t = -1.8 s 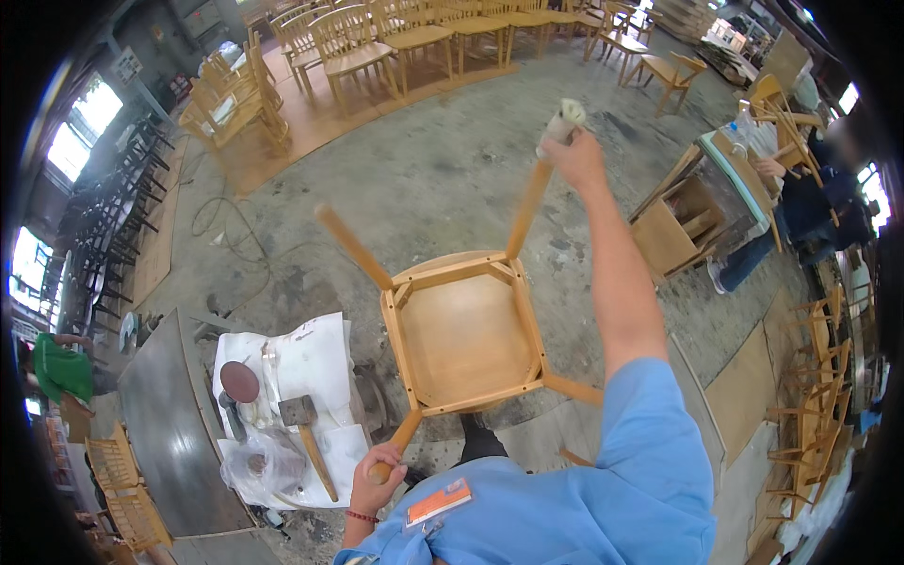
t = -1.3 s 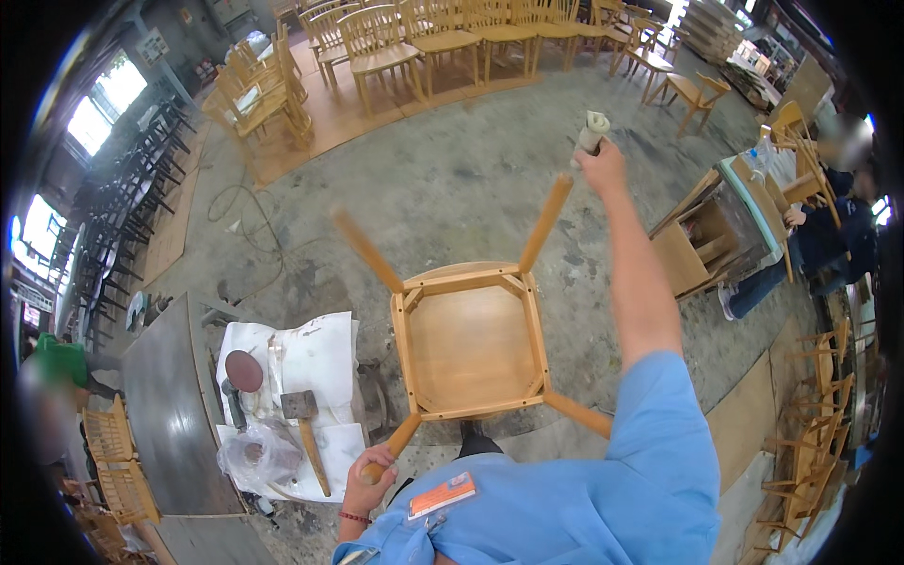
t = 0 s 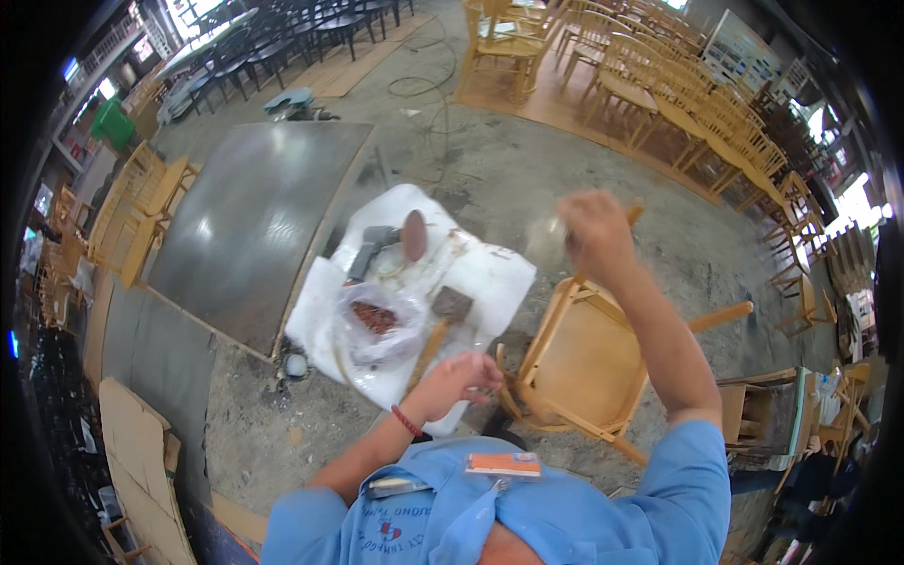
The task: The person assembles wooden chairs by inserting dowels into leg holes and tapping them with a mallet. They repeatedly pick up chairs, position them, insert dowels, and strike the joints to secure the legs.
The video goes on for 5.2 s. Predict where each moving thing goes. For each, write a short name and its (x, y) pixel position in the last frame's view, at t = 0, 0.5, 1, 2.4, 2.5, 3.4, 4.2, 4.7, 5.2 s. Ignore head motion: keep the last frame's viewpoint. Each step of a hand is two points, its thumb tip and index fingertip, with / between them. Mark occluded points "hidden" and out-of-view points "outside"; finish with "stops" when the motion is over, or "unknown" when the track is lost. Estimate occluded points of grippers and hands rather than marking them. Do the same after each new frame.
wooden-handled mallet: (438, 332) (438, 332) (438, 332) (466, 363) (473, 356) (652, 486) (712, 541) (681, 543) (682, 551)
whitish rolled sandpaper: (548, 240) (302, 350) (293, 355) (281, 357) (281, 357) (281, 357) hidden hidden hidden
handful of small brown chair-leg glides: hidden hidden hidden hidden (412, 324) (567, 478) (651, 533) hidden hidden
left hand: (480, 366)/(496, 364) (311, 372)/(306, 359) (299, 367)/(287, 365) (409, 302)/(414, 310) (411, 310)/(414, 309) (572, 461)/(576, 472) (650, 536)/(654, 535) (666, 493)/(669, 488) (688, 470)/(686, 472)
right hand: (569, 232)/(562, 213) (387, 349)/(374, 327) (445, 365)/(453, 376) (474, 415)/(476, 408) (482, 410)/(485, 403) (589, 519)/(601, 501) (659, 544)/(657, 544) (643, 543)/(638, 543) outside/(643, 555)

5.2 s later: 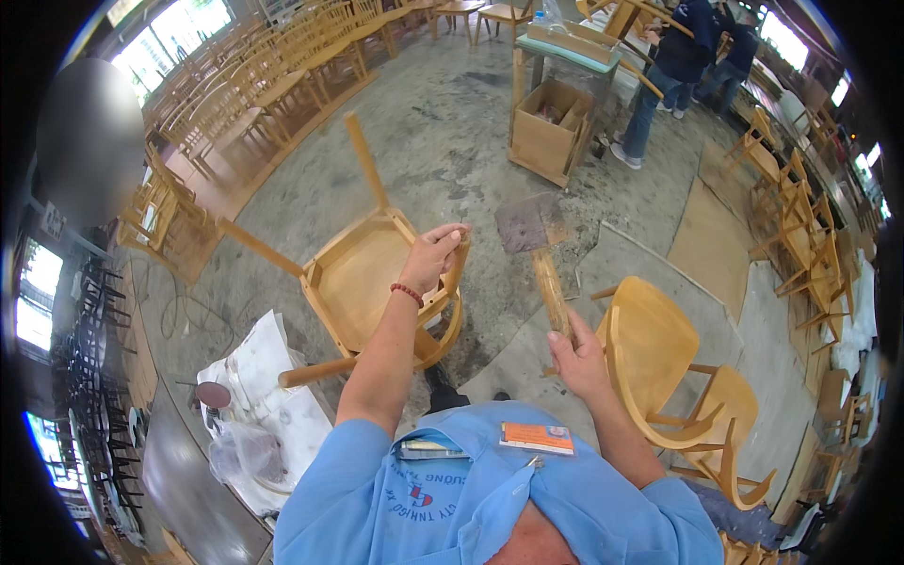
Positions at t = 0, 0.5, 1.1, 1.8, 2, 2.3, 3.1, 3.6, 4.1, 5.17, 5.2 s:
wooden-handled mallet: (544, 264) (515, 248) (565, 200) (383, 215) (360, 200) (370, 146) (383, 96) (379, 106) (369, 105) (376, 96) (381, 109)
handful of small brown chair-leg glides: hidden hidden hidden (439, 276) (424, 250) (404, 215) hidden hidden hidden (401, 265) (401, 267)
left hand: (459, 231)/(469, 231) (461, 235)/(470, 230) (428, 266)/(435, 264) (437, 261)/(450, 260) (418, 227)/(430, 226) (403, 197)/(412, 193) (343, 114)/(350, 115) (355, 117)/(365, 117) (357, 117)/(365, 117) (391, 248)/(395, 252) (394, 252)/(399, 256)
right hand: (553, 335)/(555, 308) (549, 306)/(554, 276) (576, 293)/(584, 262) (443, 272)/(443, 253) (421, 235)/(420, 219) (398, 191)/(408, 182) (386, 128)/(396, 138) (395, 132)/(402, 139) (392, 119)/(399, 108) (407, 106)/(410, 100) (409, 125)/(412, 121)

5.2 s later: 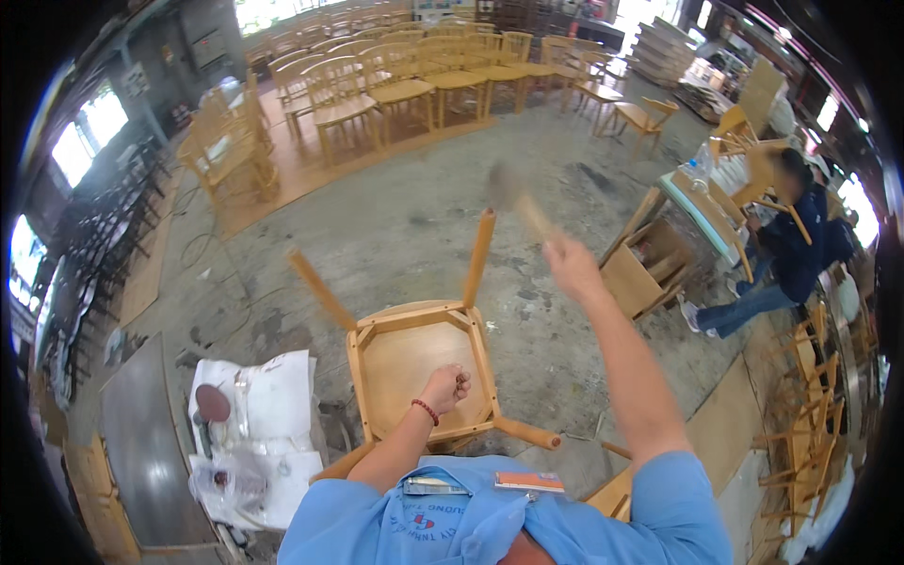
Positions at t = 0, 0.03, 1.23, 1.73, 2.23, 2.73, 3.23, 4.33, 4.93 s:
wooden-handled mallet: (525, 209) (520, 223) (343, 228) (318, 242) (306, 240) (206, 84) (382, 279) (378, 468) (361, 480)
left hand: (456, 359)/(459, 366) (459, 367)/(463, 374) (346, 297)/(352, 288) (284, 248)/(294, 242) (286, 248)/(295, 243) (285, 258)/(294, 249) (287, 304)/(295, 301) (388, 532)/(389, 519) (314, 465)/(324, 453)
right hand: (556, 245)/(558, 232) (545, 262)/(546, 252) (355, 290)/(367, 291) (350, 287)/(366, 299) (343, 278)/(352, 276) (223, 146)/(235, 115) (425, 324)/(420, 316) (393, 530)/(399, 517) (387, 537)/(394, 533)

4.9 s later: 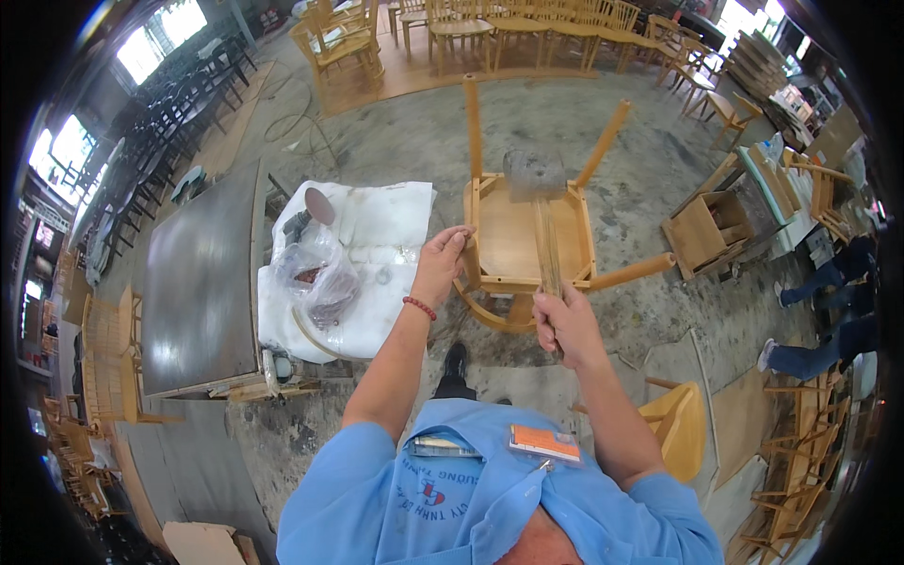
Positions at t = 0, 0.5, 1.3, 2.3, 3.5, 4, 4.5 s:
wooden-handled mallet: (542, 219) (526, 252) (733, 99) (507, 55) (363, 226) (383, 259) hidden
left hand: (462, 234)/(472, 231) (464, 235)/(476, 233) (475, 252)/(471, 234) (324, 272)/(323, 270) (379, 254)/(371, 254) (396, 276)/(390, 261) (506, 394)/(502, 385)
right hand: (539, 297)/(542, 300) (551, 325)/(548, 318) (676, 252)/(661, 194) (557, 124)/(558, 116) (472, 359)/(478, 352) (512, 498)/(508, 503) (517, 496)/(509, 497)

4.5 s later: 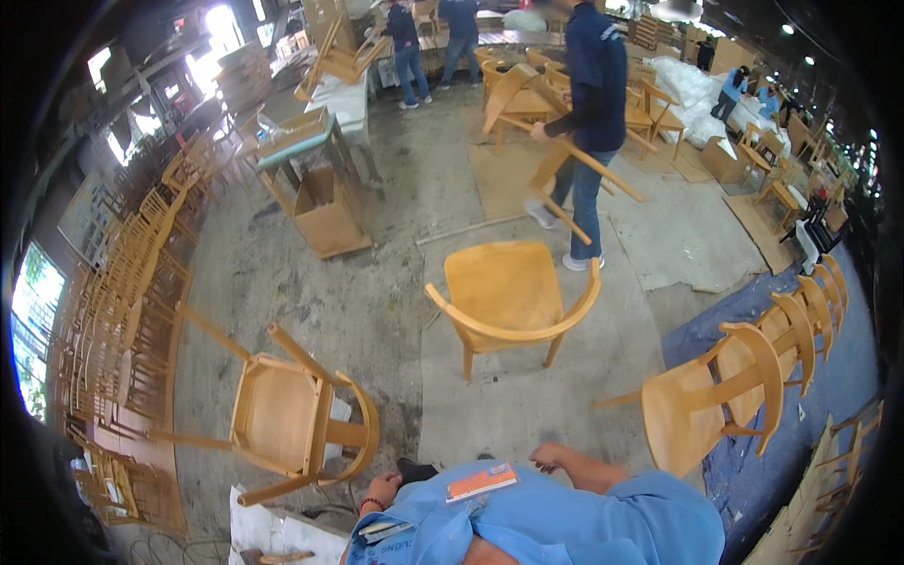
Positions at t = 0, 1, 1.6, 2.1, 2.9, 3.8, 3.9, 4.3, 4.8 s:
light wooden chair with curved backrest: (282, 415) (271, 407) (196, 304) (628, 54) (662, 188) (636, 250) (635, 258) stops
left hand: (402, 476)/(398, 475) (251, 343)/(247, 344) (60, 144)/(61, 149) unknown
right hand: (526, 458)/(530, 462) (472, 413)/(475, 414) (390, 249)/(356, 274) (680, 142)/(663, 121) (638, 168)/(636, 167) (601, 278)/(598, 257) (601, 300)/(593, 280) (535, 451)/(528, 448) (463, 548)/(466, 544)

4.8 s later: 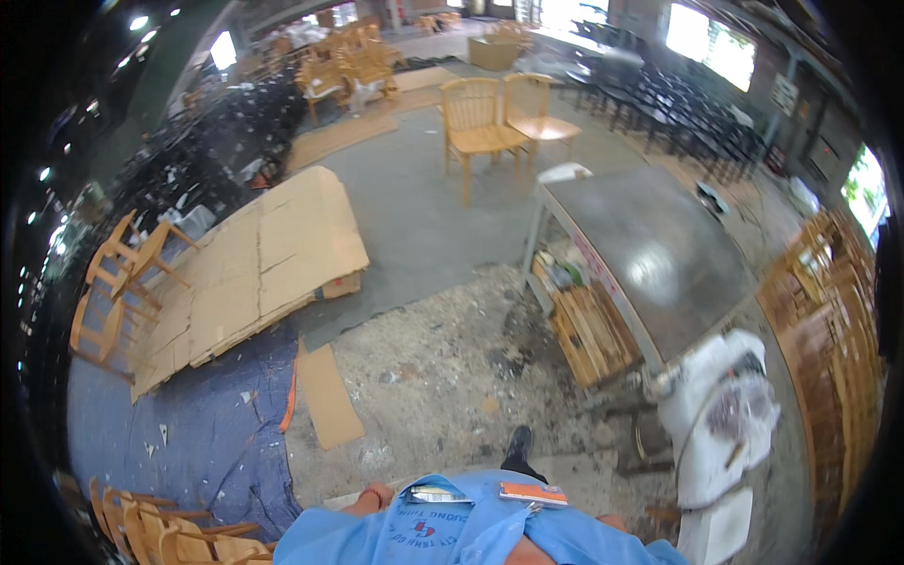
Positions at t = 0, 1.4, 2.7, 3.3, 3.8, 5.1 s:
light wooden chair with curved backrest: (148, 251) (148, 251) (148, 251) (150, 251) (148, 262) (152, 294)
left hand: (392, 500)/(390, 500) (273, 359)/(278, 363) (163, 379)/(166, 382) (155, 368)/(161, 374) (154, 375)/(159, 382) (124, 271)/(128, 277)
right hand: (594, 513)/(589, 516) (356, 268)/(356, 272) (191, 292)/(194, 296) (161, 251)/(167, 252) (160, 273)/(162, 274) (196, 313)/(204, 321)

